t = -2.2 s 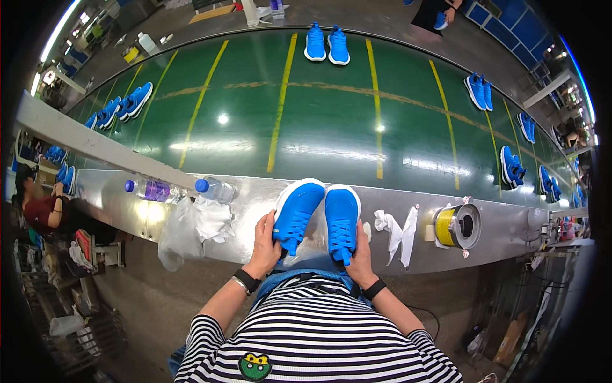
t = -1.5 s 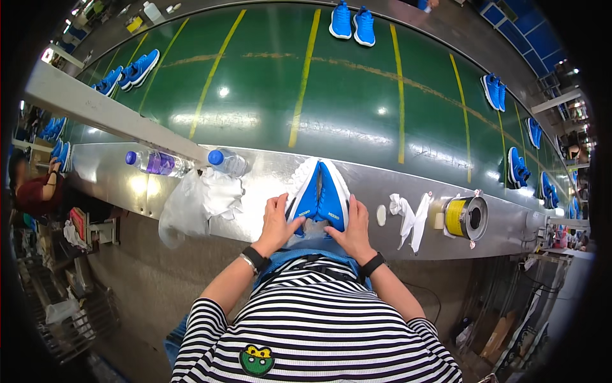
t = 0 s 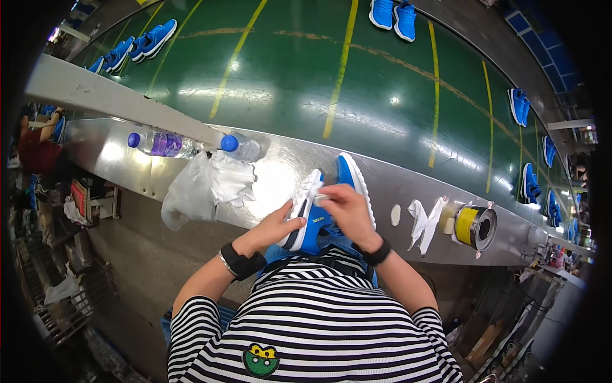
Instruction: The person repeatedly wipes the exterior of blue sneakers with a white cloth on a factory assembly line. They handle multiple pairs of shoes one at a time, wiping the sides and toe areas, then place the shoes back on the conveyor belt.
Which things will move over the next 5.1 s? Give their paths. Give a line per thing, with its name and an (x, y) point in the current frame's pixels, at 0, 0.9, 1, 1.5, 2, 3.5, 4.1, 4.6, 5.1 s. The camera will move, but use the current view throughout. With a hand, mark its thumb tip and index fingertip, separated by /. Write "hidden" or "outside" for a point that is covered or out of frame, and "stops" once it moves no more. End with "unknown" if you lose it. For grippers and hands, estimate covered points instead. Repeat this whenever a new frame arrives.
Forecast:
small white cloth: (319, 197) (293, 198) (293, 196) (294, 194) (293, 198) (293, 194) (295, 184) (292, 195) (293, 190)
right hand: (324, 202)/(322, 192) (307, 194)/(304, 191) (308, 193)/(305, 190) (308, 192)/(305, 190) (307, 204)/(304, 201) (308, 193)/(305, 191) (309, 193)/(306, 191) (306, 196)/(306, 195) (303, 193)/(307, 192)

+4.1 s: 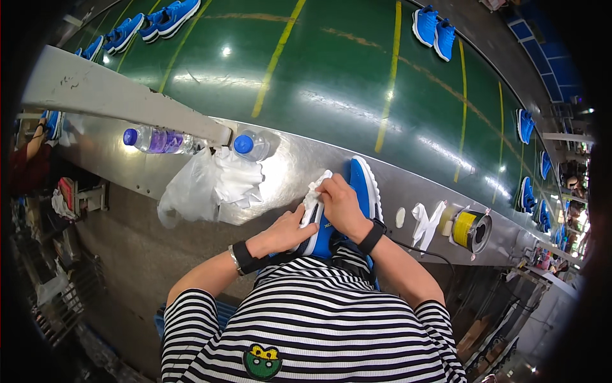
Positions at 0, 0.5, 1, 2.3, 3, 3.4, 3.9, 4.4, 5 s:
blue sneaker with white sole: (317, 220) (318, 221) (317, 221) (320, 211) (326, 191) (341, 194) (329, 190) (333, 186) (329, 183)
small white cloth: (314, 191) (310, 202) (310, 197) (312, 256) (343, 247) (353, 221) (427, 196) (415, 195) (426, 202)
left hand: (317, 227)/(303, 206) (318, 229)/(302, 208) (317, 229)/(303, 210) (304, 209)/(307, 210) (303, 185)/(326, 187) (315, 189)/(337, 189) (306, 189)/(332, 188) (314, 192)/(339, 189) (305, 190)/(332, 185)
right hand: (324, 198)/(322, 196) (321, 201)/(320, 200) (317, 197)/(321, 196) (323, 246)/(326, 245) (354, 249)/(354, 245) (362, 231)/(365, 226) (429, 201)/(430, 197) (421, 200)/(422, 192) (355, 227)/(357, 216)

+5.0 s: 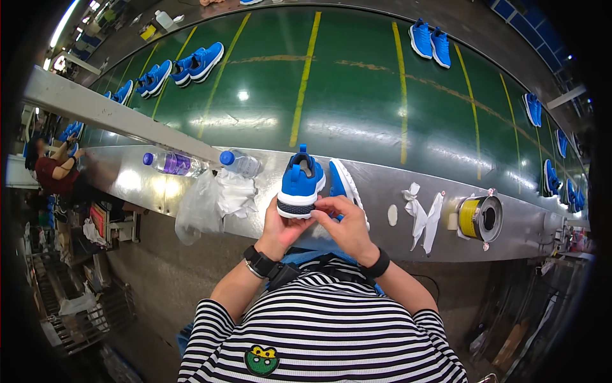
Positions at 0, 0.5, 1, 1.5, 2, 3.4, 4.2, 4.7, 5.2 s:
blue sneaker with white sole: (346, 191) (346, 191) (346, 191) (346, 191) (346, 191) (346, 199) (358, 203) (356, 203) (367, 202)
left hand: (280, 190)/(305, 185) (267, 192)/(291, 187) (270, 192)/(296, 188) (269, 190)/(294, 186) (277, 193)/(304, 191) (268, 207)/(273, 203) (345, 238)/(351, 226) (331, 237)/(326, 238) (317, 220)/(318, 211)
right hand: (319, 214)/(320, 204) (313, 214)/(313, 214) (341, 215)/(338, 217) (445, 265)/(440, 269) (330, 223)/(330, 214) (350, 210)/(359, 196) (360, 225)/(364, 210) (374, 214)/(365, 206) (388, 211)/(367, 206)

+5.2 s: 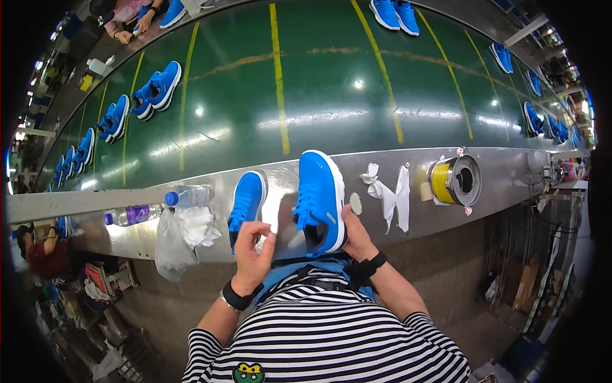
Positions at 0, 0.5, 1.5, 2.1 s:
blue sneaker with white sole: (248, 205) (248, 205) (258, 206) (271, 201)
blue sneaker with white sole: (320, 201) (325, 191) (319, 200) (298, 201)
left hand: (270, 237)/(267, 228) (226, 230)/(213, 216) (241, 234)/(238, 214) (263, 230)/(256, 207)
right hand: (345, 204)/(324, 203) (346, 187)/(316, 192) (341, 201)/(316, 207) (312, 232)/(311, 221)

